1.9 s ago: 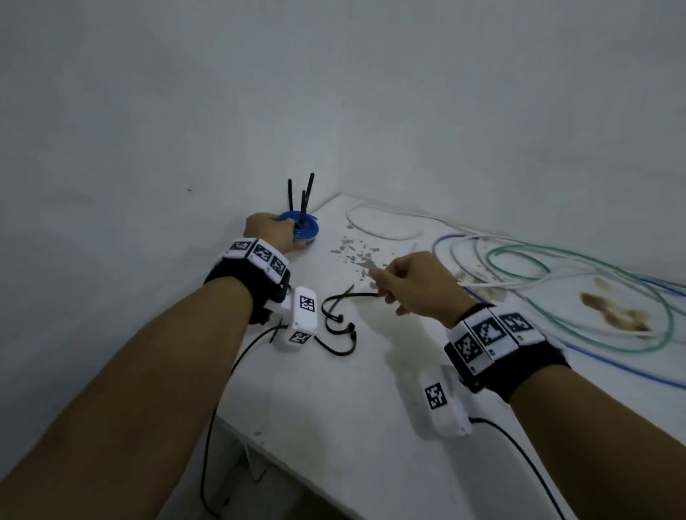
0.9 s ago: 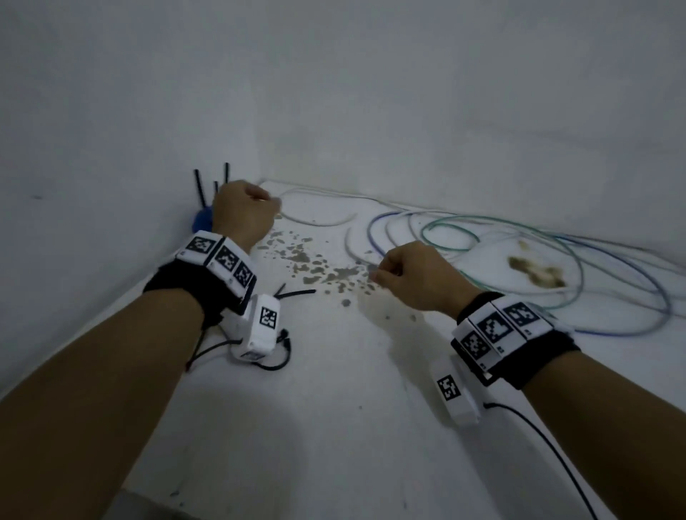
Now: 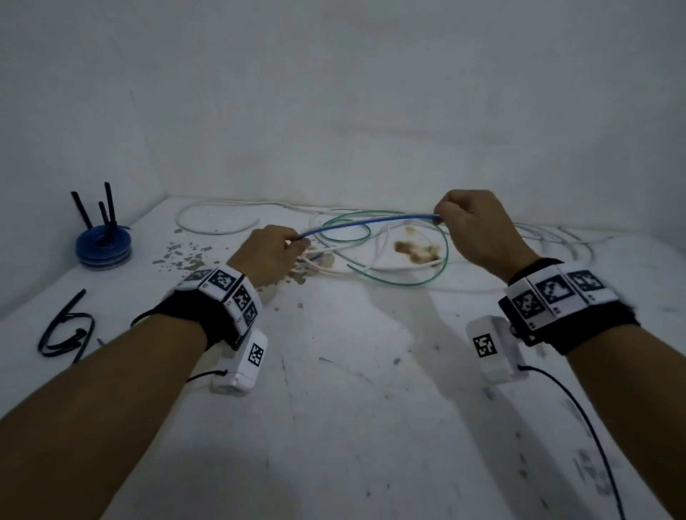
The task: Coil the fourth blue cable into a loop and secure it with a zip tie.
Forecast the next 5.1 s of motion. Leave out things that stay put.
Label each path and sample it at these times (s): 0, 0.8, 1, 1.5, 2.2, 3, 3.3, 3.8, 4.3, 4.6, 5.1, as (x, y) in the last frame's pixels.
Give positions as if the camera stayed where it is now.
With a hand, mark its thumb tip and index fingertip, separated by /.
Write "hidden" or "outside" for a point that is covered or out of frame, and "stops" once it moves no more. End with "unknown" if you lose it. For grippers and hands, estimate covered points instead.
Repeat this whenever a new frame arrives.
blue cable: (370, 220) (392, 213) (395, 263) (392, 244) (388, 269) (394, 194) (389, 222) (395, 241) (397, 207) (410, 189) (419, 182)
left hand: (306, 236)/(298, 255) (381, 248)/(387, 256) (378, 230)/(388, 222) (389, 222)/(387, 228) (381, 248)/(388, 255) (383, 193)/(393, 193) (385, 225)/(389, 217) (400, 240)/(399, 240) (393, 205)/(391, 199) (408, 194)/(406, 190) (417, 196)/(420, 193)
right hand: (445, 208)/(437, 225) (443, 195)/(428, 205) (426, 199)/(411, 232) (450, 172)/(453, 217) (376, 223)/(387, 219) (399, 201)/(388, 207) (392, 219)/(395, 234) (397, 237)/(396, 247) (407, 205)/(404, 221) (420, 181)/(406, 189) (434, 171)/(428, 195)

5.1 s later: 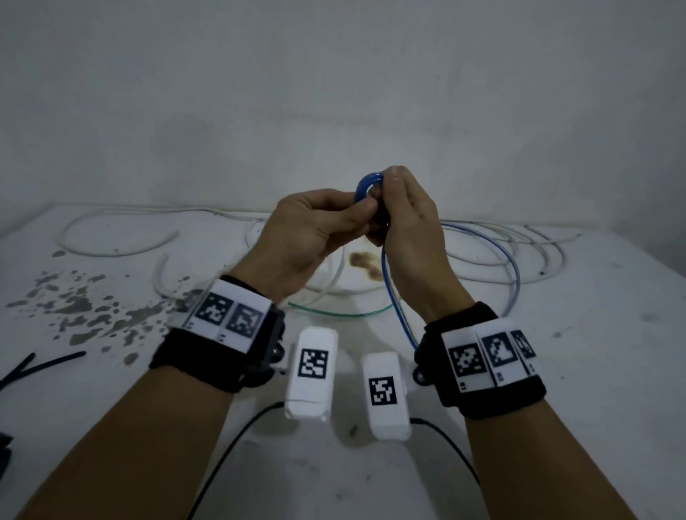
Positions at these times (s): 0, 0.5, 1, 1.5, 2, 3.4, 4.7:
blue cable: (369, 189) (367, 188) (371, 191) (371, 202) (360, 215) (353, 229) (347, 227)
left hand: (368, 206)/(372, 200) (362, 188)/(368, 189) (361, 188)/(365, 185) (368, 206)/(368, 203) (357, 209)/(356, 215) (341, 217)/(349, 221) (346, 225)/(347, 223)
right hand: (390, 170)/(382, 204) (392, 170)/(358, 199) (384, 167)/(372, 204) (380, 167)/(384, 216) (371, 177)/(363, 233) (366, 203)/(355, 243) (356, 202)/(355, 236)

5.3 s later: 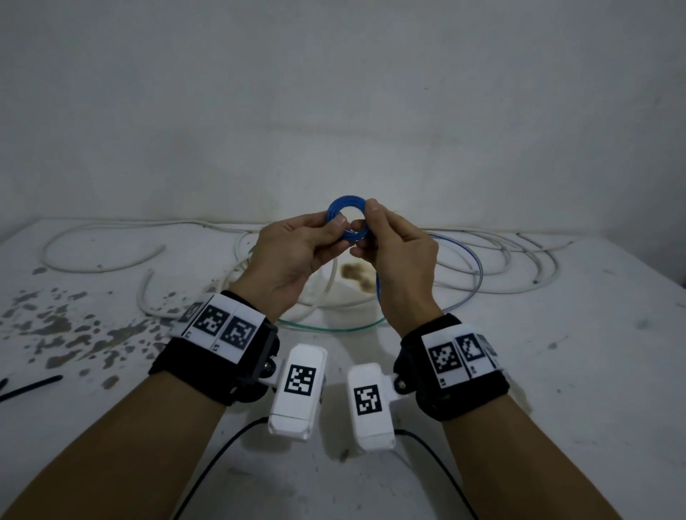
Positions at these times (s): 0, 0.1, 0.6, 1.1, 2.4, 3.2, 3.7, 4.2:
blue cable: (348, 217) (339, 212) (342, 212) (352, 239) (358, 235) (349, 263) (345, 240) (346, 236)
left hand: (340, 220)/(347, 219) (333, 217)/(338, 214) (339, 225)/(347, 223) (338, 232)/(341, 234) (349, 229)/(352, 235) (345, 254)/(344, 254) (336, 230)/(336, 234) (333, 230)/(341, 238)
right hand: (370, 205)/(357, 209) (364, 211)/(357, 206) (348, 225)/(360, 201) (362, 223)/(362, 210) (375, 208)/(351, 213) (361, 225)/(360, 236) (365, 217)/(355, 237) (358, 210)/(352, 251)

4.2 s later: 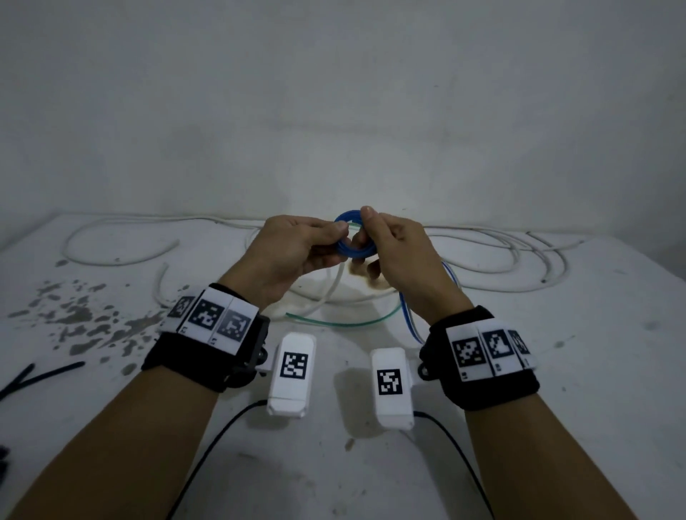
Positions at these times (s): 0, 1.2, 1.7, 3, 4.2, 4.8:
blue cable: (354, 233) (348, 252) (352, 263) (352, 243) (394, 185) (435, 160)
left hand: (341, 226)/(348, 234) (340, 241)/(347, 251) (349, 247)/(354, 258) (348, 241)/(352, 241) (382, 176)/(385, 169) (440, 164)/(436, 170)
right hand: (366, 208)/(359, 247) (361, 230)/(344, 260) (358, 233)/(362, 269) (364, 214)/(366, 251) (400, 159)/(390, 145) (465, 140)/(441, 133)

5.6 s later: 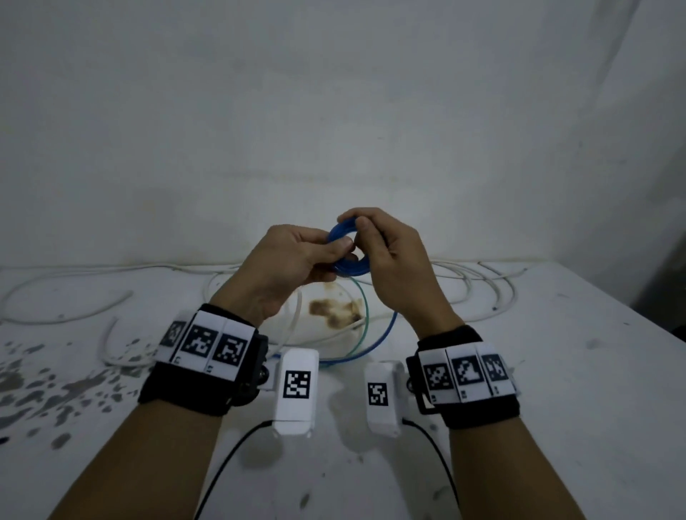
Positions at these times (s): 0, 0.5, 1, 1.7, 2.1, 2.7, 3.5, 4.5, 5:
blue cable: (349, 247) (351, 250) (346, 236) (347, 233) (356, 233) (340, 210) (356, 215) (366, 219) (367, 218)
left hand: (349, 236)/(356, 243) (344, 229)/(354, 244) (338, 222)/(350, 236) (341, 212)/(350, 225) (346, 227)/(351, 234) (333, 209)/(342, 219) (342, 212)/(354, 225) (332, 211)/(322, 205) (333, 210)/(327, 201)
right hand: (366, 219)/(344, 222) (365, 222)/(344, 226) (365, 208)/(344, 210) (366, 209)/(346, 201) (372, 207)/(354, 202) (360, 209)/(354, 184) (376, 204)/(361, 183) (391, 207)/(378, 188) (392, 206)/(379, 188)

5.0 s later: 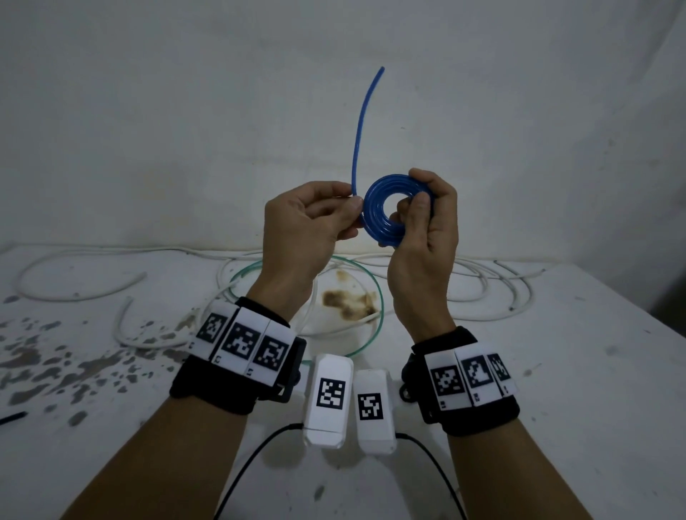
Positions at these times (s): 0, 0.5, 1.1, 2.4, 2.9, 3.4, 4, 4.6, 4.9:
blue cable: (394, 209) (381, 220) (379, 240) (363, 241) (372, 257) (369, 259) (373, 246) (381, 251) (386, 262)
left hand: (359, 199)/(354, 190) (362, 198)/(356, 187) (365, 214)/(375, 200) (358, 218)/(356, 198) (373, 231)/(361, 205) (374, 227)/(361, 206) (376, 222)/(382, 234) (380, 225)/(384, 231) (387, 240)/(388, 244)
right hand: (422, 198)/(409, 178) (405, 201)/(387, 189) (397, 212)/(377, 209) (396, 211)/(396, 211) (383, 217)/(385, 213) (378, 211)/(376, 213) (390, 205)/(386, 206) (395, 207)/(396, 205) (399, 209)/(401, 205)

